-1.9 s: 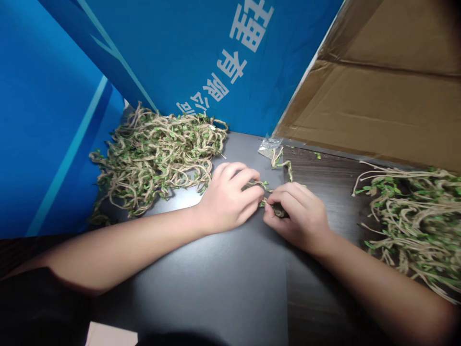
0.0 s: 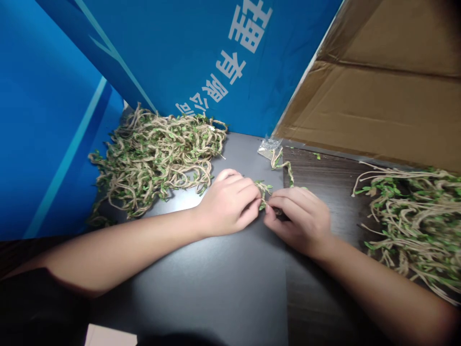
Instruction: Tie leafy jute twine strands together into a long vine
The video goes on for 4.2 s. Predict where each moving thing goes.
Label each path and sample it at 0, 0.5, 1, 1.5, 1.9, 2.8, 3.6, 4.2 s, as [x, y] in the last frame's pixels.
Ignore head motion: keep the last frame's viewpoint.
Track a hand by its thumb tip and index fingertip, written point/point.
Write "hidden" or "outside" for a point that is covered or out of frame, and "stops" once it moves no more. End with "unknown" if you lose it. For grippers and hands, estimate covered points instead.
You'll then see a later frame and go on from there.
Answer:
right hand: [268, 206]/[268, 209] [267, 205]/[267, 201] [264, 206]/[262, 201] [271, 204]/[269, 205] [272, 204]/[269, 200] [269, 201]/[267, 203] [266, 213]/[270, 214] [265, 208]/[270, 213]

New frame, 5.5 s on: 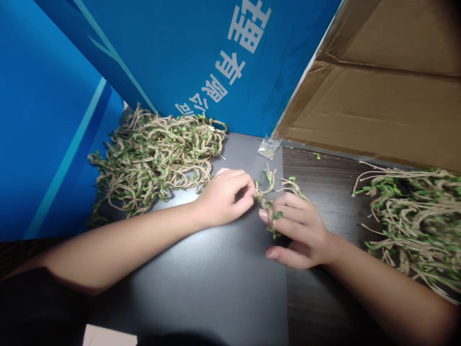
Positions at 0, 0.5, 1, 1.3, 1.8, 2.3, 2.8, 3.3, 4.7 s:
leafy jute twine strand: [269, 206] [286, 205] [295, 190] [296, 194] [289, 194] [288, 203] [266, 203] [259, 216] [264, 185]
left hand: [253, 193]/[248, 198] [251, 192]/[249, 197] [251, 192]/[249, 197] [250, 193]/[248, 198] [251, 194]/[249, 197] [251, 195]/[251, 197] [252, 196]/[249, 198] [254, 195]/[253, 193] [252, 218]/[263, 187]
right hand: [267, 254]/[256, 220] [271, 238]/[306, 201] [288, 206]/[298, 177] [299, 196]/[317, 165] [302, 192]/[309, 158] [306, 185]/[301, 179] [262, 251]/[248, 249] [268, 208]/[262, 187] [275, 191]/[269, 186]

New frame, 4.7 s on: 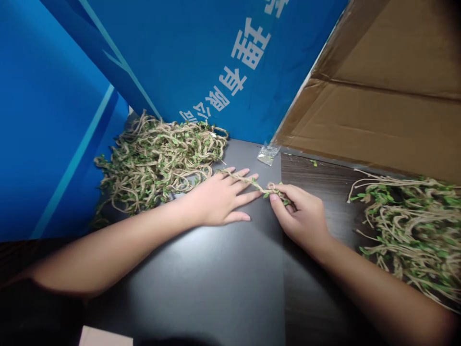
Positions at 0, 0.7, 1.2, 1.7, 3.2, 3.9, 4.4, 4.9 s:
leafy jute twine strand: [264, 190] [253, 183] [260, 201] [263, 200] [261, 205] stops
left hand: [252, 222]/[262, 192] [277, 306]/[288, 263] [259, 205]/[261, 193] [259, 203]/[258, 201] [257, 206]/[256, 205] [252, 205]/[253, 209] stops
right hand: [274, 197]/[268, 191] [272, 198]/[268, 194] [262, 210]/[262, 214] [266, 206]/[262, 204] [265, 210]/[264, 213] [263, 212]/[262, 213] [266, 209]/[267, 212] [263, 210]/[263, 211]

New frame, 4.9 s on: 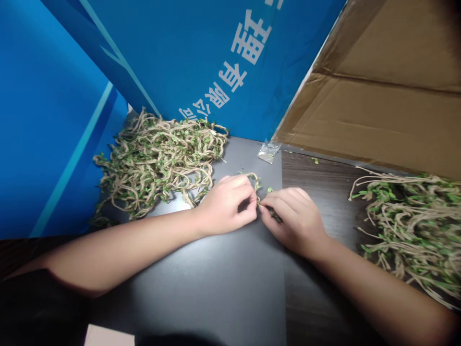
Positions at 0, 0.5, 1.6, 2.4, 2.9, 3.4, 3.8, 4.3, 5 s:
leafy jute twine strand: [259, 201] [262, 201] [259, 205] [260, 203] [259, 208] [261, 209] [270, 212] [271, 215] [275, 231]
left hand: [254, 202]/[252, 207] [258, 208]/[257, 206] [254, 204]/[252, 207] [256, 203]/[252, 204] [254, 203]/[254, 206] [258, 210]/[259, 206] [258, 211]/[255, 209] [262, 215]/[262, 217] [275, 240]/[269, 229]
right hand: [263, 207]/[264, 209] [267, 208]/[267, 211] [263, 208]/[263, 211] [263, 209]/[259, 208] [262, 205]/[259, 204] [266, 204]/[263, 207] [299, 191]/[312, 199] [275, 223]/[270, 220] [279, 234]/[279, 255]

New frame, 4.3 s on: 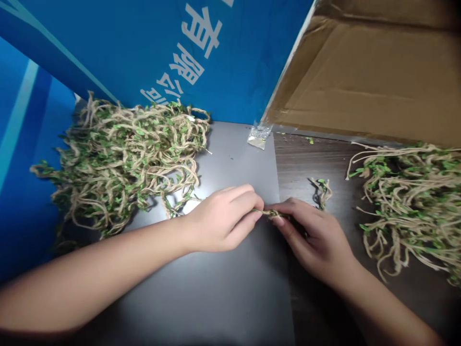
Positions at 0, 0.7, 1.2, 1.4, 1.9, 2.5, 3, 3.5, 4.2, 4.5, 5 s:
leafy jute twine strand: [269, 212] [275, 231] [272, 228] [270, 225] [270, 228] [268, 225] [274, 227] [271, 223] [269, 221] [271, 221] [266, 218]
left hand: [259, 214]/[259, 216] [276, 241]/[269, 229] [268, 232]/[265, 235] [267, 230]/[264, 234] [266, 228]/[260, 234] [263, 227]/[259, 232] [270, 228]/[266, 227] [266, 224]/[264, 227] [265, 226]/[264, 229] [265, 223]/[264, 226] [263, 222]/[262, 226]
right hand: [275, 220]/[268, 218] [281, 235]/[282, 257] [275, 235]/[276, 227] [277, 235]/[275, 232] [278, 235]/[278, 234] [277, 232]/[275, 231] [282, 233]/[277, 233] [276, 228]/[277, 228] [275, 229]/[273, 224] [281, 231]/[279, 228] [276, 231]/[271, 224]

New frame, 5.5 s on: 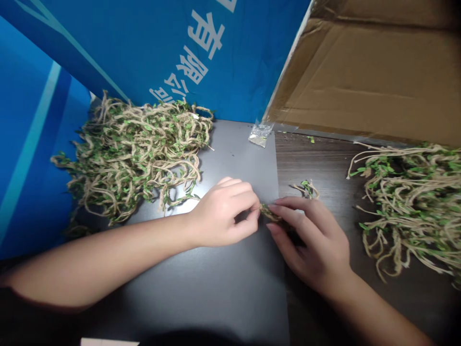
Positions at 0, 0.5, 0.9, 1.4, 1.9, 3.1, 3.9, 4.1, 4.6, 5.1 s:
leafy jute twine strand: [266, 210] [269, 211] [269, 212] [264, 211] [265, 215] [277, 210] [283, 210] [288, 209] [282, 215] [299, 218]
right hand: [274, 224]/[272, 210] [282, 219]/[279, 210] [283, 217]/[279, 211] [275, 219]/[272, 214] [274, 223]/[267, 206] [294, 212]/[295, 203] [314, 203]/[313, 201] [346, 198]/[354, 195] [326, 218]/[302, 203] unknown

